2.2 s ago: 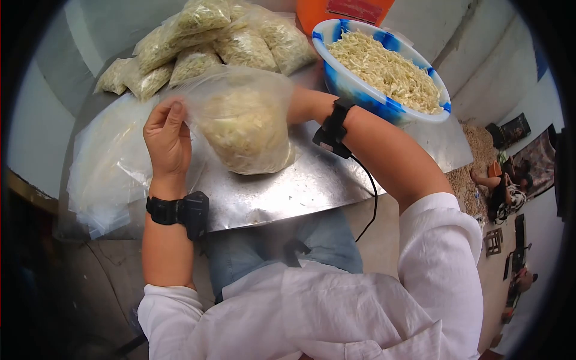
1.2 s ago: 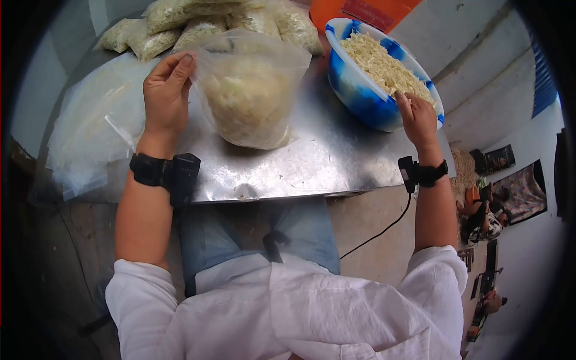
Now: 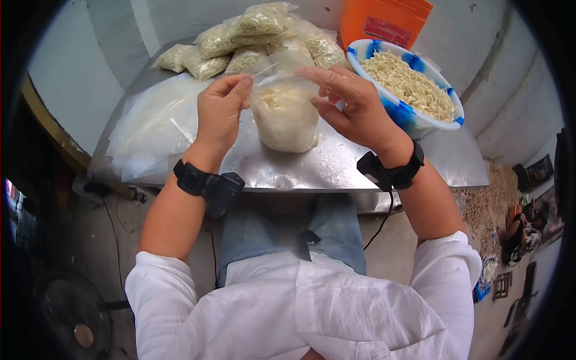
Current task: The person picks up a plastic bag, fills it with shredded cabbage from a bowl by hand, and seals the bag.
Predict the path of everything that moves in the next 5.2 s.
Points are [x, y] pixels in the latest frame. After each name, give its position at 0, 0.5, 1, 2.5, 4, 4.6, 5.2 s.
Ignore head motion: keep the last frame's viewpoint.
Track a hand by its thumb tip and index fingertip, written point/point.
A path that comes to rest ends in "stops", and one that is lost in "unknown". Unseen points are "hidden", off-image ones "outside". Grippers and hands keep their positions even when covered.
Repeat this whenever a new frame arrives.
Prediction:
clear plastic bag of shredded cabbage: [285, 108] [292, 108] [291, 118] [299, 121] [298, 123] [297, 122] [302, 122]
left hand: [247, 82]/[251, 77] [253, 76]/[256, 71] [242, 79]/[247, 76] [328, 84]/[331, 59] [292, 81]/[286, 76] [280, 87]/[277, 80] [301, 89]/[301, 81]
right hand: [319, 102]/[309, 78] [345, 90]/[344, 82] [341, 84]/[339, 70] [340, 87]/[335, 87] [328, 83]/[325, 84] [331, 82]/[328, 84] [332, 82]/[330, 88]

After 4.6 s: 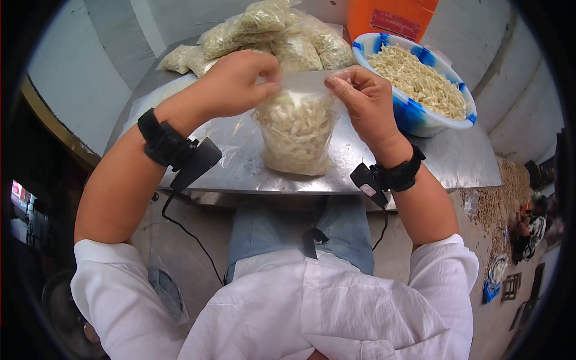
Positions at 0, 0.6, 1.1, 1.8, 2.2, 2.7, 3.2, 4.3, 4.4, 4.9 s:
left hand: [277, 89]/[274, 81] [299, 90]/[298, 82] [304, 89]/[302, 83] [305, 92]/[307, 83] [307, 87]/[308, 83] unknown
right hand: [329, 82]/[327, 83] [331, 81]/[330, 87] [330, 87]/[327, 89] [325, 93]/[320, 86] [330, 94]/[323, 87] [327, 94]/[321, 89] [326, 94]/[319, 89] [330, 93]/[324, 86] [330, 92]/[323, 86] [332, 98]/[325, 88]

